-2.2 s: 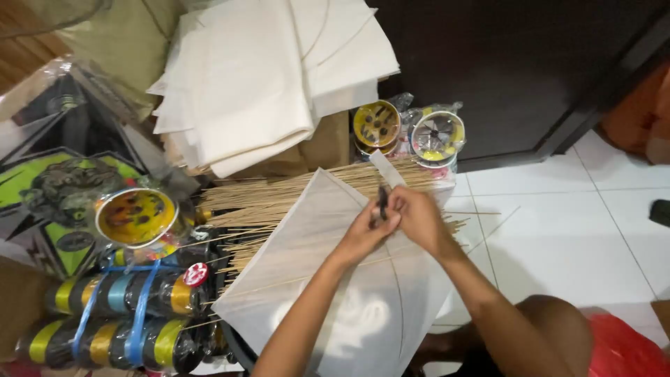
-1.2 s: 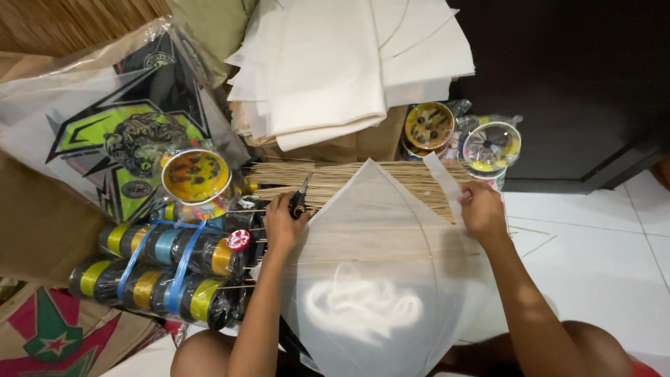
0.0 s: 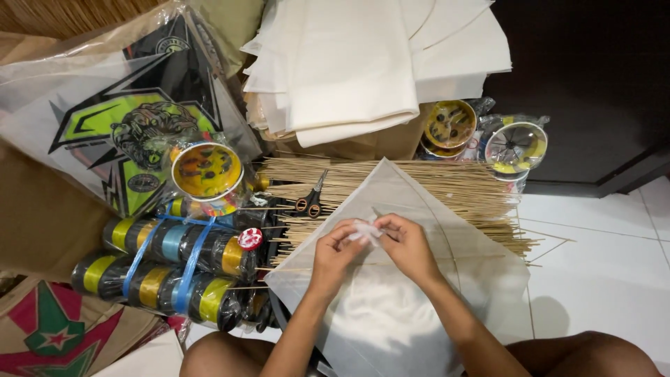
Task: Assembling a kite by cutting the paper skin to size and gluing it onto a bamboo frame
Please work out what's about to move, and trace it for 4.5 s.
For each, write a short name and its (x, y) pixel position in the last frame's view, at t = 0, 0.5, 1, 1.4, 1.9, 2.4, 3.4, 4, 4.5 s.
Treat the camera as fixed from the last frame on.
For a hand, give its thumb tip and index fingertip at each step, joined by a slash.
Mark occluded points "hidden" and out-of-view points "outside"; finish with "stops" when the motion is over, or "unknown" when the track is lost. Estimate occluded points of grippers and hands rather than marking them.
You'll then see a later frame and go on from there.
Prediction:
small white paper strip: (365, 231) (378, 231) (360, 237) (361, 246) (362, 235) (351, 239) (293, 185) stops
left hand: (370, 241)/(367, 230) (372, 243)/(369, 222) (361, 243)/(357, 237) (364, 243)/(363, 234) (360, 245)/(359, 235) (348, 235)/(347, 232) (334, 236)/(334, 233) (322, 243)/(311, 231) (311, 242)/(313, 241)
right hand: (379, 240)/(373, 228) (379, 231)/(383, 219) (361, 242)/(359, 233) (366, 239)/(364, 230) (364, 238)/(362, 228) (350, 245)/(344, 228) (351, 218)/(348, 215) (438, 217)/(451, 208) (439, 211)/(439, 207)

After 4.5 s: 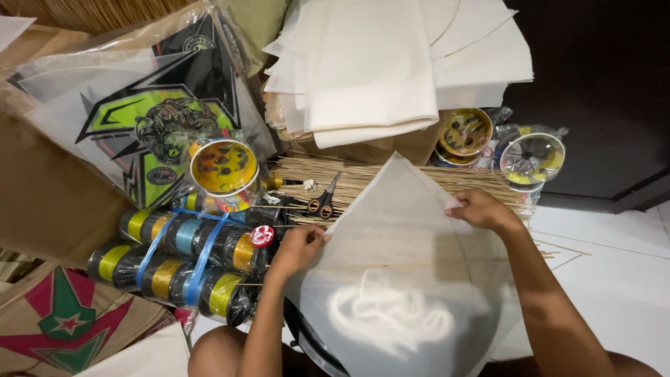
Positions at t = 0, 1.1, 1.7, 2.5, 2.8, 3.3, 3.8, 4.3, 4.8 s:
white paper kite with bamboo frame: (401, 268) (403, 274) (402, 271) (402, 273) (405, 272) (402, 274) (415, 270) (421, 269) (424, 270)
left hand: (323, 241)/(325, 240) (319, 242)/(314, 254) (340, 216)/(340, 201) (336, 207)/(337, 207) (325, 211)/(326, 210) (315, 216)/(318, 216) (321, 219)/(324, 218) (315, 225)/(317, 224) (315, 224)/(316, 223)
right hand: (452, 216)/(452, 213) (381, 203)/(374, 198) (376, 204)/(368, 197) (386, 196)/(385, 195) (394, 196)/(392, 197) (424, 192)/(422, 190) (439, 179)/(435, 180) (443, 177)/(441, 180) (447, 176)/(446, 177)

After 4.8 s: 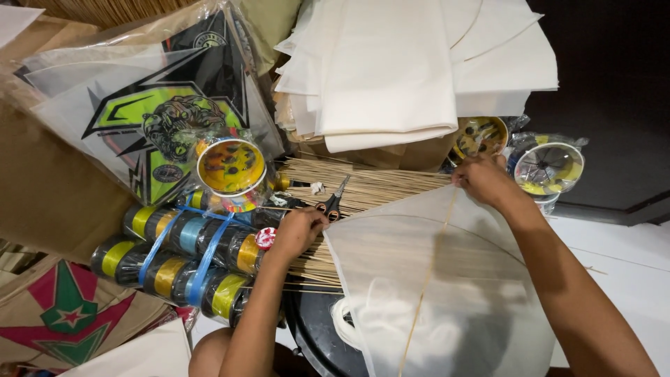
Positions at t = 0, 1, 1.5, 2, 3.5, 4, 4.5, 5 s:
red and white glue container: (266, 239) (268, 238) (269, 238) (291, 228) (317, 228) (317, 229) (310, 229) (310, 229)
left hand: (323, 229)/(325, 227) (296, 233)/(299, 230) (280, 248)/(262, 229) (303, 244)/(284, 218) (325, 244)/(306, 213) (325, 245)/(300, 210) (325, 244)/(293, 208) (324, 243)/(294, 209)
right hand: (460, 183)/(458, 184) (419, 184)/(420, 188) (367, 202)/(365, 206) (359, 192)/(361, 202) (337, 214)/(336, 202) (320, 237)/(316, 215) (305, 250)/(301, 224) (301, 253)/(298, 223)

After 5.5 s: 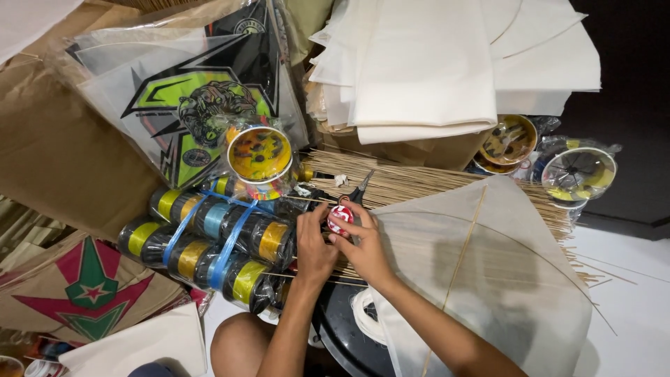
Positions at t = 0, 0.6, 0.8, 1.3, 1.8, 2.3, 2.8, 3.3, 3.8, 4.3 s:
red and white glue container: (340, 219) (342, 219) (342, 220) (342, 219) (344, 220) (345, 221) (345, 221) (345, 220) (343, 220) (282, 218)
left hand: (346, 230)/(328, 203) (342, 232)/(333, 207) (341, 233)/(333, 208) (343, 233)/(333, 207) (352, 235)/(333, 204) (352, 237)/(334, 204) (352, 237)/(334, 204) (352, 237)/(334, 203) (353, 233)/(332, 201) (291, 229)/(271, 204)
right hand: (328, 239)/(327, 215) (332, 237)/(330, 219) (333, 237)/(330, 223) (336, 237)/(333, 226) (347, 224)/(337, 221) (345, 225)/(333, 224) (347, 225)/(337, 223) (346, 227)/(337, 229) (357, 216)/(344, 217) (387, 200)/(374, 192)

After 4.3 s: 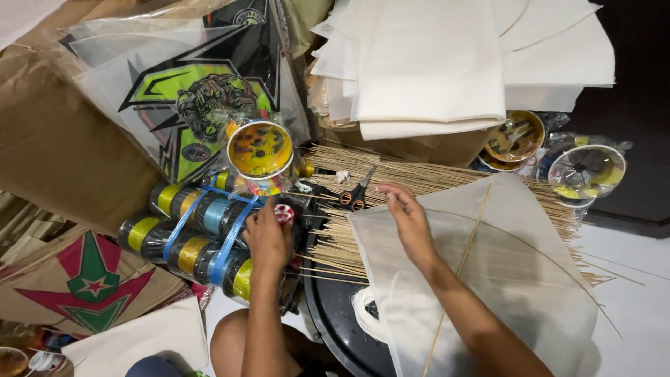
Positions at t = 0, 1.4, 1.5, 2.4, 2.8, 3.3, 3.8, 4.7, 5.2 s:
left hand: (292, 226)/(272, 200) (348, 232)/(338, 212) (351, 232)/(339, 210) (355, 220)/(356, 215) stops
right hand: (389, 197)/(376, 188) (372, 224)/(366, 208) (372, 222)/(366, 208) (367, 225)/(359, 209) (368, 226)/(359, 209) (366, 227)/(357, 212) (364, 228)/(354, 214) (360, 226)/(354, 202) (358, 228)/(350, 213)

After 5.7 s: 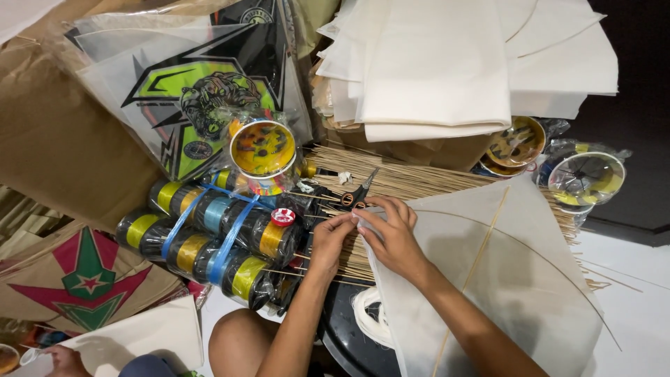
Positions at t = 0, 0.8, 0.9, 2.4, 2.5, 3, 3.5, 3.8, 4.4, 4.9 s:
right hand: (360, 227)/(351, 211) (361, 230)/(354, 204) (362, 230)/(355, 202) (363, 234)/(360, 203) (363, 234)/(360, 204) (366, 230)/(359, 210) (369, 229)/(362, 211) (374, 227)/(369, 210) (378, 229)/(372, 213) (387, 226)/(386, 211)

